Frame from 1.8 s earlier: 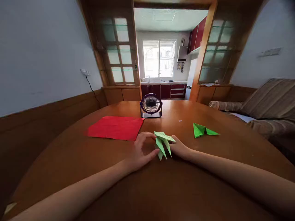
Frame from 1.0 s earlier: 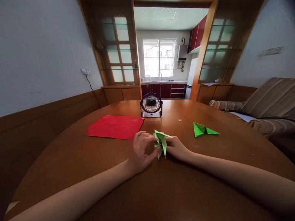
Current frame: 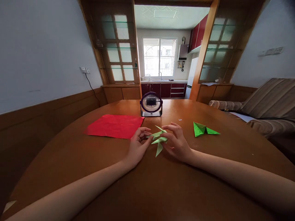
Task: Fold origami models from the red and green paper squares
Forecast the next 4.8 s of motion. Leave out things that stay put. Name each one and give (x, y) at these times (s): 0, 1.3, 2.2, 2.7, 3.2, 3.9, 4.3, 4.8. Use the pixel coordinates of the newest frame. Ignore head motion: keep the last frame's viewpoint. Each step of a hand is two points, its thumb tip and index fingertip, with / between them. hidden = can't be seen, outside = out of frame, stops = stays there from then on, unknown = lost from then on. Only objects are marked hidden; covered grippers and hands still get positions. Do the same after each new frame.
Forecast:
light green origami crane: (159, 139) (164, 145) (164, 143) (164, 144) (165, 146) (159, 136) (158, 137) (158, 134)
left hand: (154, 137)/(150, 132) (159, 141)/(157, 141) (157, 141)/(155, 142) (156, 140)/(154, 141) (156, 141)/(154, 142) (151, 134)/(146, 132) (157, 140)/(151, 135) (150, 136)/(145, 132)
right hand: (163, 141)/(159, 137) (163, 140)/(158, 139) (160, 142)/(159, 143) (159, 142)/(158, 141) (160, 142)/(159, 141) (169, 127)/(160, 132) (164, 134)/(158, 130) (167, 130)/(171, 130)

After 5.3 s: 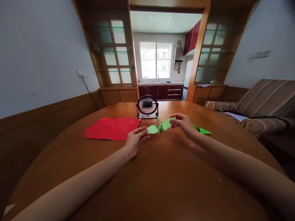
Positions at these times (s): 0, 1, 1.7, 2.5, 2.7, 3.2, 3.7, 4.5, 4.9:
light green origami crane: (160, 127) (186, 124) stops
red paper square: (114, 128) (114, 128) (114, 128) (114, 128) (111, 129) (114, 134) (131, 136) (141, 147) (143, 147)
left hand: (147, 130)/(147, 128) (174, 122)/(173, 121) (175, 120)/(173, 121) (144, 119)/(143, 120) (135, 131)/(132, 128) (141, 139)/(139, 141) (144, 146)/(149, 143) (130, 136)/(127, 137) (134, 138)/(136, 132)
right hand: (169, 121)/(171, 119) (191, 119)/(192, 118) (190, 117)/(194, 118) (178, 111)/(178, 114) (162, 129)/(162, 131) (157, 139)/(155, 140) (154, 146)/(149, 140) (157, 141)/(161, 145) (156, 143)/(154, 135)

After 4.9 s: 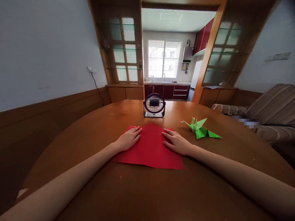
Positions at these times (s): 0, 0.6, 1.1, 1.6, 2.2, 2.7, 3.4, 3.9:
red paper square: (150, 145) (149, 146) (151, 144) (152, 143) (148, 146) (150, 138) (154, 132) (158, 133)
left hand: (140, 135)/(142, 130) (139, 134)/(132, 126) (135, 130)/(129, 121) (153, 147)/(155, 136) (145, 140)/(148, 138) (158, 167)/(161, 143) (152, 139)/(152, 146) (149, 130)/(155, 136)

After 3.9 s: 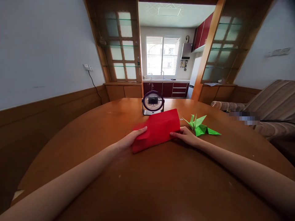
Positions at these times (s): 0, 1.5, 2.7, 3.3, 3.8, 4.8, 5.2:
red paper square: (157, 130) (154, 143) (159, 146) (160, 154) (160, 163) stops
left hand: (147, 127)/(154, 133) (145, 138)/(143, 130) (148, 135)/(150, 134) (155, 136)/(152, 135) (155, 139)/(153, 145) stops
right hand: (171, 134)/(169, 137) (168, 140)/(164, 132) (162, 122)/(162, 124) (161, 126)/(162, 127) (158, 127)/(159, 132) (158, 127)/(158, 128) (158, 127)/(158, 128)

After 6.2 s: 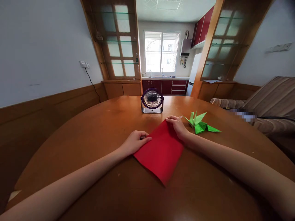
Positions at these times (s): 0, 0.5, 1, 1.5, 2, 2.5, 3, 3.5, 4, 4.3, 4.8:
red paper square: (161, 149) (161, 139) (161, 137) (160, 137) (160, 137) (160, 137) (159, 137) (159, 137) (159, 137) (157, 138) (155, 140)
left hand: (154, 138)/(152, 142) (148, 134)/(144, 134) (145, 132)/(143, 129) (144, 129)/(142, 127) (144, 128)/(141, 127) (143, 128)/(140, 127) (140, 127)/(136, 126) (140, 126)/(136, 125) (140, 126)/(136, 125) (139, 127)/(136, 126) (138, 130)/(137, 131)
right hand: (165, 120)/(167, 122) (171, 117)/(172, 119) (171, 116)/(171, 118) (171, 116)/(172, 118) (171, 116)/(172, 118) (171, 116)/(171, 118) (172, 119)/(173, 120) (173, 119)/(173, 120) (172, 119)/(173, 120) (170, 122)/(170, 124) (170, 127)/(169, 128)

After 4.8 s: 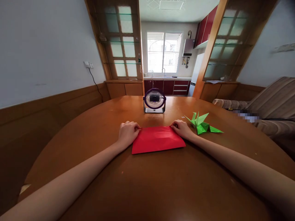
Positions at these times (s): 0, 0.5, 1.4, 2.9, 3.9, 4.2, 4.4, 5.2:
left hand: (141, 129)/(140, 130) (148, 133)/(156, 132) (162, 143)/(158, 130) (158, 154)/(158, 129) (160, 154)/(167, 141) (161, 153)/(170, 154) (162, 157)/(172, 154) (149, 153)/(147, 161)
right hand: (172, 126)/(171, 128) (172, 126)/(171, 128) (170, 125)/(165, 122) (168, 152)/(162, 132) (180, 138)/(171, 130) (176, 147)/(167, 144) stops

